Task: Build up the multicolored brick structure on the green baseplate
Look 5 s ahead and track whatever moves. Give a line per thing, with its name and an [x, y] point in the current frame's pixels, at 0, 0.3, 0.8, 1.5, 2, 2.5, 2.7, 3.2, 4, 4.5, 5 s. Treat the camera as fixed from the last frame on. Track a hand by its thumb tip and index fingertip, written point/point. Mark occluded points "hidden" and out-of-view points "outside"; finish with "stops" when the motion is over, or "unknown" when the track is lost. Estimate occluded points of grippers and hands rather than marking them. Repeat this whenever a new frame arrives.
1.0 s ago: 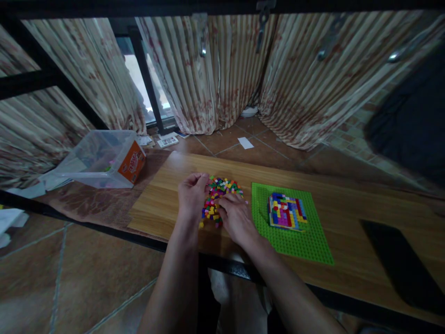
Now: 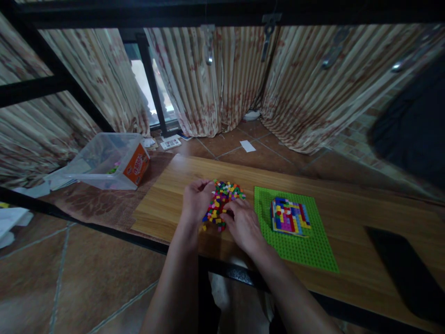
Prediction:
small yellow brick: [224, 214] [241, 203] [306, 203] [283, 211] [283, 212] [285, 211] [286, 211] hidden hidden hidden hidden
left hand: [216, 183]/[215, 186] [219, 184]/[220, 187] [264, 204]/[268, 210] [276, 209]/[281, 215] [282, 210]/[282, 215] [280, 210]/[280, 212] [282, 208]/[280, 213] [244, 177]/[245, 185] [236, 176]/[234, 181] [246, 184]/[245, 189] [275, 209]/[280, 214]
right hand: [222, 214]/[222, 212] [239, 207]/[236, 205] [308, 204]/[298, 201] [289, 212]/[284, 212] [289, 210]/[287, 213] [288, 211]/[287, 214] [292, 210]/[290, 212] [293, 205]/[288, 206] [246, 216]/[237, 216] [287, 209]/[282, 209] [292, 214]/[286, 215]

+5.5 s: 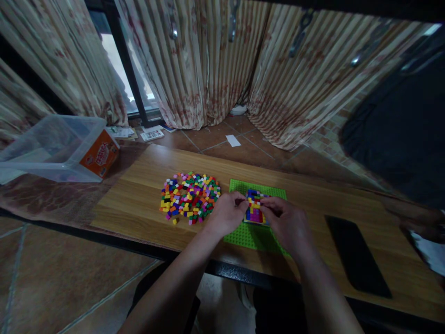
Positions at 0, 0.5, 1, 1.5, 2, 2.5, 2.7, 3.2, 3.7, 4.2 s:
small white brick: hidden hidden hidden hidden hidden hidden hidden [233, 208] [242, 209] [245, 210]
left hand: [247, 203]/[252, 208] [248, 203]/[252, 208] [246, 204]/[251, 207] [234, 191]/[238, 196] [198, 168]/[197, 173] [202, 173]/[203, 176] [205, 174]/[205, 177] [233, 200]/[230, 209] [244, 211]/[242, 219] [249, 208]/[245, 218]
right hand: [261, 206]/[258, 205] [261, 203]/[259, 203] [261, 203]/[259, 202] [266, 197]/[263, 199] [219, 218]/[212, 216] [214, 216]/[206, 209] [214, 215]/[205, 209] [235, 209]/[233, 193] [241, 211]/[239, 198] [248, 210]/[245, 213]

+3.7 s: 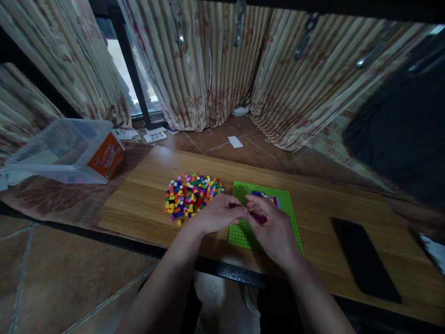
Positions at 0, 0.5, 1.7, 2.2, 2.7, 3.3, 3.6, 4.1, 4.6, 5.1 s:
left hand: [248, 212]/[246, 220] [254, 210]/[250, 219] [252, 206]/[251, 217] [251, 206]/[251, 217] [252, 206]/[253, 214] [247, 204]/[250, 212] [224, 182]/[226, 187] [207, 176]/[208, 181] [211, 179]/[213, 183] [242, 203]/[239, 207]
right hand: [246, 213]/[243, 199] [253, 211]/[250, 214] [257, 208]/[256, 211] [257, 208]/[255, 212] [258, 208]/[255, 212] [265, 204]/[263, 207] [255, 204]/[252, 206] [216, 218]/[208, 217] [214, 219]/[210, 221] [240, 205]/[237, 206]

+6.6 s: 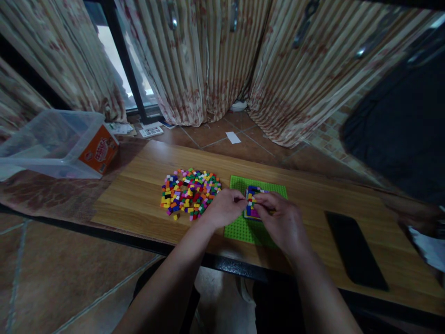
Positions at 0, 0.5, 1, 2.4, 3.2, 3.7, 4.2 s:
left hand: [246, 203]/[247, 211] [246, 202]/[249, 211] [246, 201]/[248, 210] [243, 195]/[243, 195] [257, 197]/[253, 195] [255, 197]/[252, 197] [246, 201]/[248, 207]

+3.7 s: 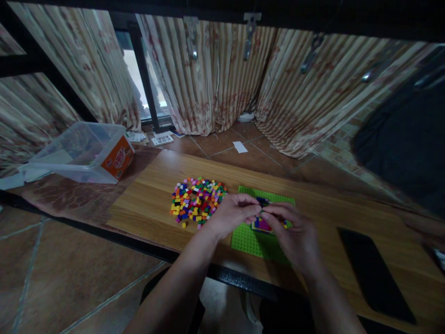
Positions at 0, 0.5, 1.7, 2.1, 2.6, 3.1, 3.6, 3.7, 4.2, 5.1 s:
small green brick: hidden hidden hidden hidden hidden [218, 209] [244, 207] [250, 208] [259, 210] [253, 211]
left hand: [264, 208]/[261, 208] [255, 211]/[256, 218] [256, 212]/[256, 219] [247, 203]/[247, 210] [214, 209]/[218, 206] [217, 213]/[219, 213] [248, 213]/[246, 211] [255, 214]/[251, 210] [263, 215]/[258, 213] [252, 216]/[255, 216]
right hand: [265, 214]/[262, 212] [267, 217]/[266, 216] [264, 216]/[265, 219] [277, 207]/[277, 210] [275, 205]/[274, 209] [273, 206]/[270, 209] [263, 212]/[258, 209] [260, 215]/[255, 209] [264, 216]/[259, 214] [269, 220]/[265, 218]

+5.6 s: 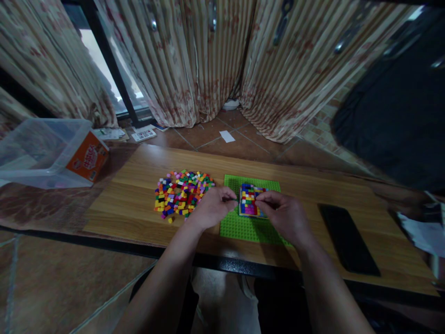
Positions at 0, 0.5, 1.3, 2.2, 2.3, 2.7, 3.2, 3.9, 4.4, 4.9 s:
small green brick: [237, 200] [237, 200] [242, 199] [249, 200] [248, 200] [248, 201] [248, 200] [247, 201] hidden hidden
left hand: [237, 205]/[238, 205] [236, 206]/[240, 204] [239, 204]/[245, 203] [242, 206]/[248, 204] [243, 206]/[249, 203] [242, 204]/[248, 199] [244, 203]/[246, 200] [244, 204]/[244, 201] [213, 177]/[212, 177] [194, 173]/[193, 173]
right hand: [257, 202]/[254, 204] [254, 200]/[253, 202] [256, 195]/[255, 199] [252, 201]/[251, 200] [251, 202]/[251, 200] [252, 202]/[251, 201] [251, 202]/[250, 201] [250, 202]/[251, 201] [248, 198]/[244, 200] [201, 220]/[193, 220]

